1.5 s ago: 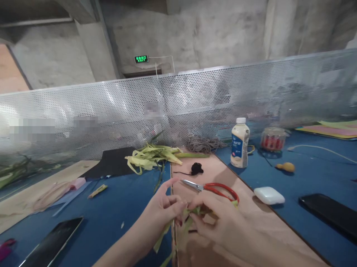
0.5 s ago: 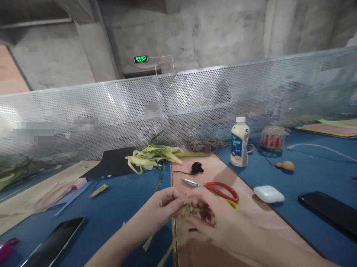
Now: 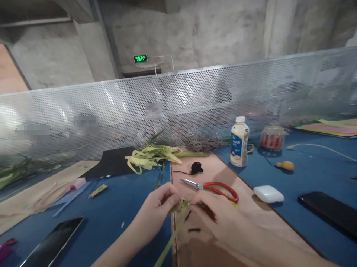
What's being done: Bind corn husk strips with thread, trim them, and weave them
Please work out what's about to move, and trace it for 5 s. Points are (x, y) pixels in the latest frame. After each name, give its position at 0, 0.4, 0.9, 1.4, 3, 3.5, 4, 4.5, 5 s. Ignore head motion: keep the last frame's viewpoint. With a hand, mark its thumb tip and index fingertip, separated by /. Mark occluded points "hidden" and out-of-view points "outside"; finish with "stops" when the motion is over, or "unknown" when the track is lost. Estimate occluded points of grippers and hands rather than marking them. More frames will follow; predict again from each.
bound green corn husk strips: (185, 203) (186, 201) (188, 197) (187, 197) (184, 206) (181, 203) (185, 193) (180, 199) (177, 204)
left hand: (179, 195)/(177, 205) (175, 194)/(179, 196) (185, 206)/(184, 208) (180, 202)/(184, 202) (169, 207)/(177, 208) (168, 204)/(175, 203) (174, 201)/(179, 198) (177, 185)/(179, 192) (174, 186)/(174, 194)
right hand: (202, 205)/(199, 213) (202, 205)/(200, 214) (198, 203)/(200, 212) (190, 208)/(193, 218) (215, 215)/(199, 209) (210, 208)/(196, 204) (200, 197)/(195, 201) (190, 205)/(192, 213) (190, 213)/(194, 223)

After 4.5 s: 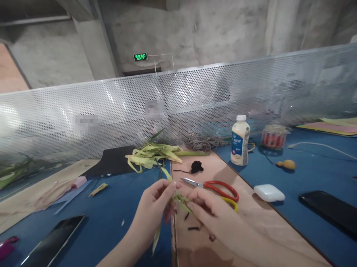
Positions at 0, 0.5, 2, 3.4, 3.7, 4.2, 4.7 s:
bound green corn husk strips: (180, 198) (177, 203) (177, 203) (186, 207) (187, 206) (188, 210) (193, 211)
left hand: (176, 184)/(178, 191) (173, 185)/(173, 193) (168, 183)/(167, 192) (180, 203)/(177, 214) (180, 203)/(178, 213) (185, 210)/(184, 214) (198, 221)/(198, 222)
right hand: (189, 204)/(191, 212) (189, 212)/(193, 222) (196, 212)/(198, 220) (198, 209)/(200, 218) (201, 210)/(201, 219) (189, 201)/(183, 210) (187, 204)/(190, 208)

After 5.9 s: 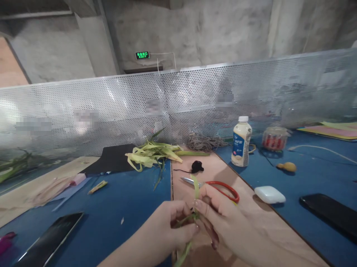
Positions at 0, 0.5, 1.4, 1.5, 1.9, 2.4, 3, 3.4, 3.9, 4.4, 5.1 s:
bound green corn husk strips: (196, 214) (197, 204) (193, 197) (192, 197) (194, 195) (198, 189) (196, 182) (195, 183) (199, 186) (201, 184) (197, 192)
left hand: (206, 233)/(211, 234) (198, 214)/(193, 219) (185, 194)/(188, 210) (188, 198)/(189, 212) (187, 205)/(182, 212) (192, 214)/(188, 227) (197, 220)/(192, 220) (198, 217)/(193, 213) (197, 215)/(194, 214) (198, 214)/(194, 214) (202, 223)/(193, 216)
right hand: (194, 202)/(204, 211) (200, 193)/(205, 201) (191, 202)/(195, 194) (193, 202)/(197, 195) (196, 201)/(198, 194) (196, 195)/(198, 187) (201, 187)/(197, 181) (200, 193)/(192, 179) (199, 187)/(197, 188) (199, 183)/(198, 184) (195, 194)/(196, 193)

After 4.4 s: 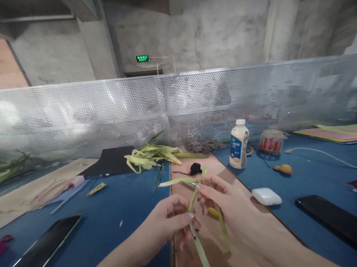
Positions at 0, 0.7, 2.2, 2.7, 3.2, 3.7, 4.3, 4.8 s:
bound green corn husk strips: (199, 185) (195, 194) (188, 195) (189, 195) (188, 197) (185, 199) (188, 211) (192, 210)
left hand: (196, 215)/(192, 215) (200, 224)/(191, 217) (190, 199)/(185, 202) (187, 204)/(188, 193) (193, 208)/(186, 196) (188, 201)/(180, 203) (195, 217)/(190, 214) (196, 223)/(193, 215)
right hand: (197, 185)/(196, 186) (193, 195)/(194, 195) unknown

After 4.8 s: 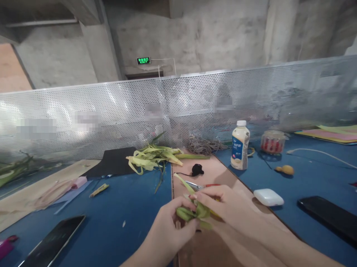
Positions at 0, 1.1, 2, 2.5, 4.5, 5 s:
bound green corn husk strips: (195, 210) (198, 210) (192, 201) stops
left hand: (199, 223)/(195, 215) (204, 223)/(195, 202) (195, 209)/(189, 197) (191, 203)/(186, 193) (189, 198)/(192, 194) (183, 191)/(190, 195)
right hand: (196, 194)/(201, 211) (203, 190)/(200, 168) (204, 199)/(197, 200) (208, 206)/(200, 207) (205, 196)/(188, 186) (204, 231)/(186, 185)

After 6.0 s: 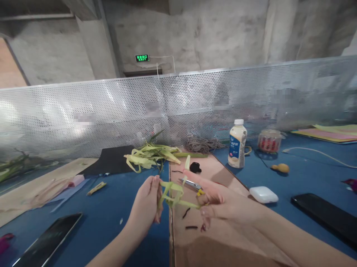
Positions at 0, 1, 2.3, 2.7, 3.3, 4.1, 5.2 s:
bound green corn husk strips: (173, 195) (174, 200) (178, 199) (178, 199) (186, 199) (186, 196) (188, 197)
left hand: (161, 177)/(161, 193) (164, 180)/(162, 197) (167, 180)/(166, 191) (168, 179)/(168, 188) (182, 192)/(175, 198) (181, 193)/(176, 200) (180, 197)/(184, 198)

